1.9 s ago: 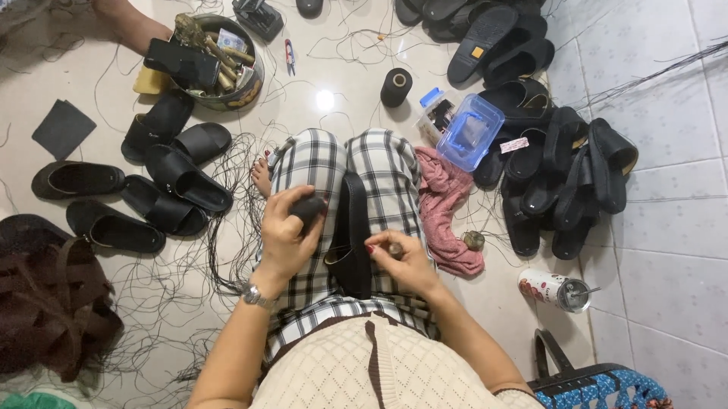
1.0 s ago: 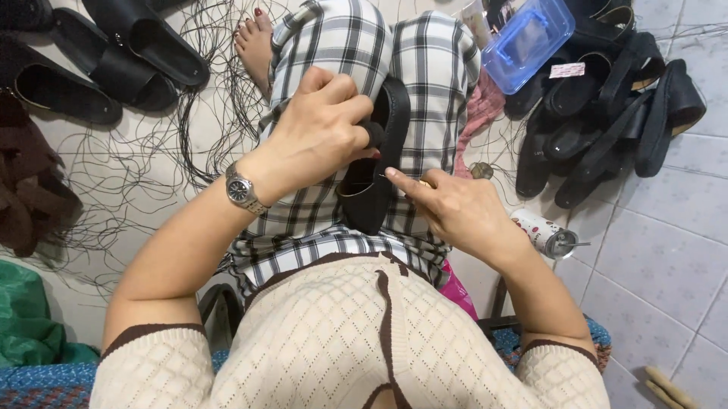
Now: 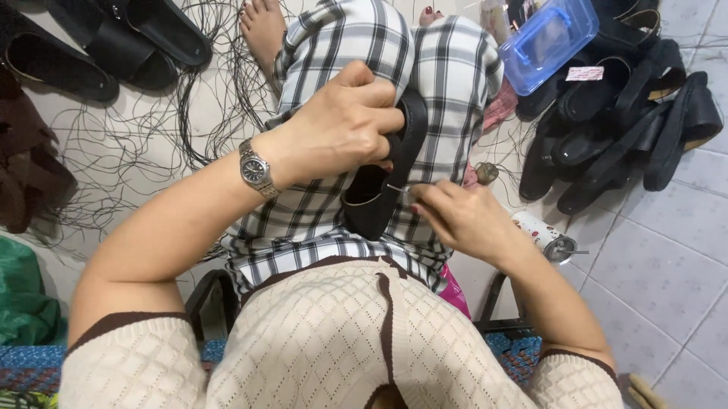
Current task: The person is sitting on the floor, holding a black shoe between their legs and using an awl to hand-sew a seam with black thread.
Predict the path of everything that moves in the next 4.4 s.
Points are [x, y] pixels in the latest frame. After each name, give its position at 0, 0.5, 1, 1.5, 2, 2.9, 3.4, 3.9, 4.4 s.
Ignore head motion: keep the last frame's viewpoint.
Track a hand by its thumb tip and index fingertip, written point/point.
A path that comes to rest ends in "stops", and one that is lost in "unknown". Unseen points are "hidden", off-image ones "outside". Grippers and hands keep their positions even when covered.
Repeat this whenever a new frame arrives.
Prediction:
wooden-handled awl: [406, 192] [401, 193] [400, 192] [398, 192] [398, 195] [439, 211] [464, 205] [380, 205] hidden
black sewing thread: hidden hidden hidden hidden [374, 186] [396, 198] [412, 201] [356, 197] hidden
left hand: [394, 110]/[360, 139] [398, 112]/[358, 138] [360, 191]/[339, 201] [342, 194]/[329, 198] [357, 206]/[361, 194] [378, 194]/[366, 185] [371, 190]/[354, 193] [354, 190]/[318, 206] [167, 109]/[158, 98]
right hand: [416, 205]/[414, 193] [406, 200]/[406, 190] [408, 204]/[408, 189] [411, 206]/[408, 194] [410, 208]/[404, 200] [408, 215]/[411, 205] [437, 205]/[439, 209] [367, 212]/[360, 208] [671, 211]/[667, 212]

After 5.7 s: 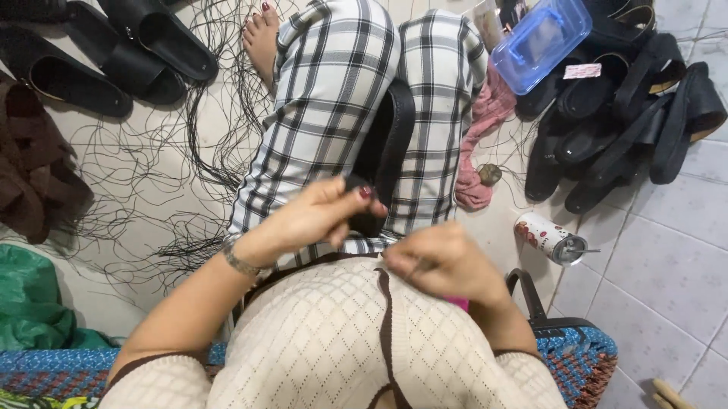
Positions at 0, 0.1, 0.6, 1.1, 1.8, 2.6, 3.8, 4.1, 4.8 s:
wooden-handled awl: [416, 262] [387, 285] [420, 185] [424, 188] [401, 180] [401, 181] [456, 208] [442, 198] [457, 196]
black sewing thread: [377, 233] [370, 194] hidden hidden hidden hidden hidden [399, 189] [409, 187]
left hand: [368, 184]/[378, 204] [348, 191]/[365, 208] [276, 122]/[251, 122] [387, 129]/[352, 136] [384, 109]/[353, 131] [382, 171]/[343, 176] [364, 189]/[369, 175] [372, 182]/[370, 168] [381, 180]/[369, 172]
right hand: [382, 254]/[380, 256] [380, 283]/[361, 279] [421, 192]/[396, 169] [425, 204]/[396, 166] [410, 191]/[394, 170] [401, 190]/[409, 187] [444, 220]/[433, 192] [404, 209]/[408, 200] [432, 195]/[435, 199]

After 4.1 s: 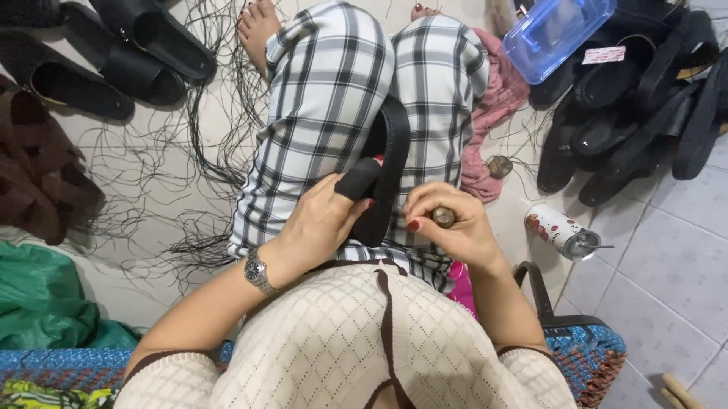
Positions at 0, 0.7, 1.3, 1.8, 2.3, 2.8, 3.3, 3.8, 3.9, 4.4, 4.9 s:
wooden-handled awl: [441, 216] [459, 211] [410, 231] [685, 237] [424, 171] [404, 198] [415, 208] [412, 217] [411, 220] [407, 224] [407, 224]
black sewing thread: [396, 208] [407, 203] [358, 217] hidden hidden hidden [385, 190] [388, 200] stops
left hand: [368, 201]/[365, 186] [377, 200]/[364, 191] [350, 233]/[351, 211] [41, 104]/[25, 112] [330, 221]/[329, 217] [361, 231]/[321, 224] [372, 162]/[374, 187] [369, 182]/[381, 194] [366, 200]/[381, 208] [357, 202]/[382, 194] [358, 200]/[384, 192]
right hand: [401, 228]/[406, 218] [432, 209]/[435, 213] [381, 224]/[368, 215] outside/[709, 216] [406, 174]/[424, 136] [383, 205]/[405, 174] [391, 198]/[399, 210] [392, 199]/[402, 214] stops

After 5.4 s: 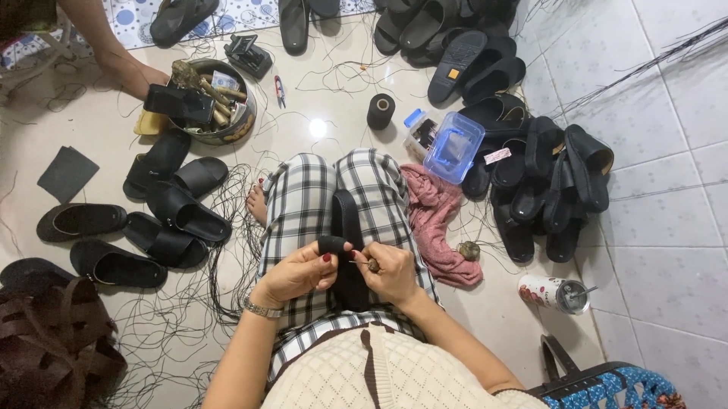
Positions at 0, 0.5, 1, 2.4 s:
wooden-handled awl: [371, 265] [372, 265] [371, 264] [378, 298]
left hand: [330, 256]/[348, 246] [330, 257]/[349, 245] [330, 257]/[347, 245] [235, 266]/[249, 258]
right hand: [355, 251]/[367, 263] [355, 252]/[367, 263] [355, 252]/[367, 264] [357, 304]/[353, 304]

